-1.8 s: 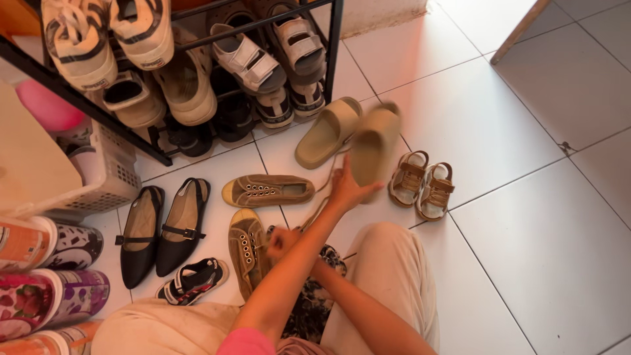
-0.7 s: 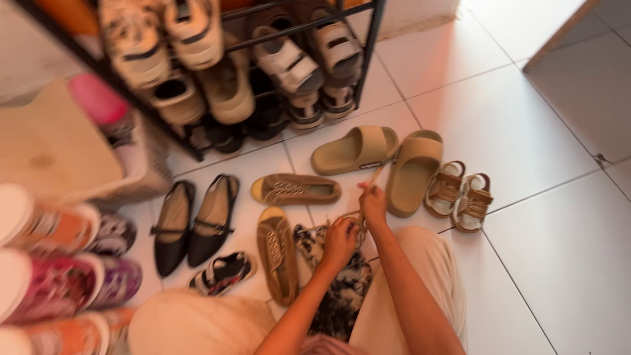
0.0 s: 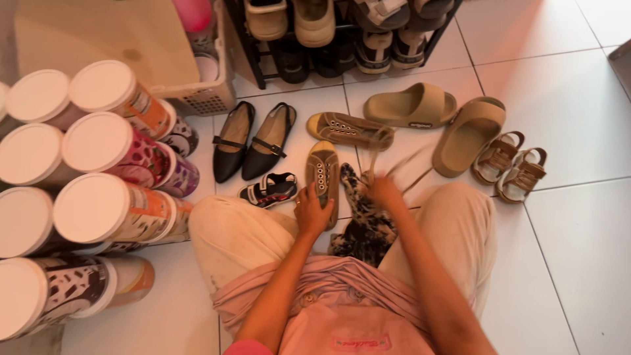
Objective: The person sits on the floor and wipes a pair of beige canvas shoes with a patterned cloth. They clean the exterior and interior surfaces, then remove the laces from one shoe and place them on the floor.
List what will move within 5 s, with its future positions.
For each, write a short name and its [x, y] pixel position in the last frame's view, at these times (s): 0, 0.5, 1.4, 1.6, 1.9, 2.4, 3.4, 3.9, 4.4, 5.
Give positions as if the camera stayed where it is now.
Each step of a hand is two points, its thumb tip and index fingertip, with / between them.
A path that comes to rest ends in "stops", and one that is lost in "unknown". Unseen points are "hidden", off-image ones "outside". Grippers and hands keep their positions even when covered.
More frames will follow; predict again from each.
black and beige patterned cloth: [365, 219] [465, 96] [475, 113] stops
beige canvas shoe: [322, 180] [324, 182] [324, 183] [325, 182] [324, 182] [329, 184] [327, 182] [328, 186] [335, 200] [338, 195]
beige shoelace: [404, 168] [392, 177] [365, 196] [381, 203] [375, 206] [358, 209] [353, 211] [355, 206] [358, 207] [360, 209]
beige shoelace: hidden hidden [351, 216] [355, 215] [391, 186] [393, 177] stops
left hand: [332, 201]/[313, 183] [334, 202]/[315, 182] [334, 201]/[314, 182] [334, 201]/[314, 182] [332, 202]/[314, 183] [335, 212]/[318, 187] [337, 188]/[336, 189] [337, 167]/[329, 157] [346, 191]/[342, 184] [356, 191]/[352, 185]
right hand: [362, 192]/[376, 187] [527, 95]/[533, 99] [396, 162]/[396, 176] [445, 154]/[440, 155] [412, 158]/[409, 157] [357, 192]/[349, 193] [337, 189]/[334, 184] [353, 184]/[352, 184] [355, 180]/[356, 180] [357, 184]/[357, 184]

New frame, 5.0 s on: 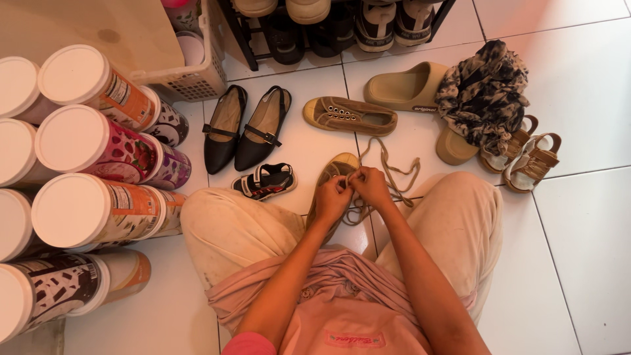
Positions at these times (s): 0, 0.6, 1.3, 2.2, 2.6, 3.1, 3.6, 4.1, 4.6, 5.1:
beige canvas shoe: [332, 192] [351, 206] [354, 208] [351, 208] [352, 211] [349, 211] [350, 210] stops
beige shoelace: [357, 204] [360, 194] [327, 179] [381, 181] [365, 194] [333, 189] [334, 190] [332, 183] [302, 166] [273, 176]
left hand: [353, 186]/[349, 179] [348, 181]/[345, 180] [298, 179]/[297, 180] [338, 192]/[332, 185] [347, 202]/[332, 187] [330, 196]/[330, 185] [334, 196]/[332, 185] [318, 173]/[317, 175] [204, 97]/[212, 101] [109, 98]/[116, 98]
right hand: [353, 178]/[354, 178] [354, 177]/[355, 176] [350, 186]/[361, 186] [439, 150]/[426, 163] [389, 160]/[381, 166] [342, 188]/[346, 188] [341, 189]/[343, 188] [333, 193]/[342, 197] [329, 203]/[341, 215] [328, 199]/[342, 215]

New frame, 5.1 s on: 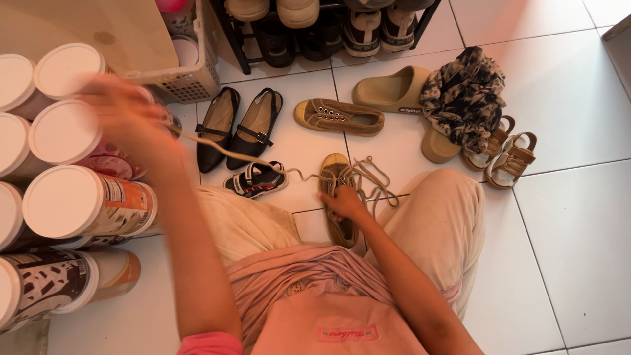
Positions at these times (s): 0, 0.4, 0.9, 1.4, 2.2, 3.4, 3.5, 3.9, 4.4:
beige shoelace: [266, 165] [324, 176] [336, 172] [359, 163] [365, 178] [331, 168] [333, 168] [337, 150] [325, 150]
left hand: [107, 84]/[114, 85] [348, 175]/[348, 176] [345, 187]/[344, 186] [360, 182]/[353, 166] [315, 194]/[315, 198] [339, 160]/[339, 156] [338, 159]/[338, 157] [307, 128]/[313, 127] [285, 108]/[294, 106]
right hand: [320, 192]/[334, 208] [384, 160]/[394, 156] [376, 170]/[383, 173] [390, 141]/[392, 143] [437, 149]/[439, 138] [344, 163]/[341, 160] [344, 164]/[340, 160] [347, 166]/[346, 164] [349, 168]/[349, 172]

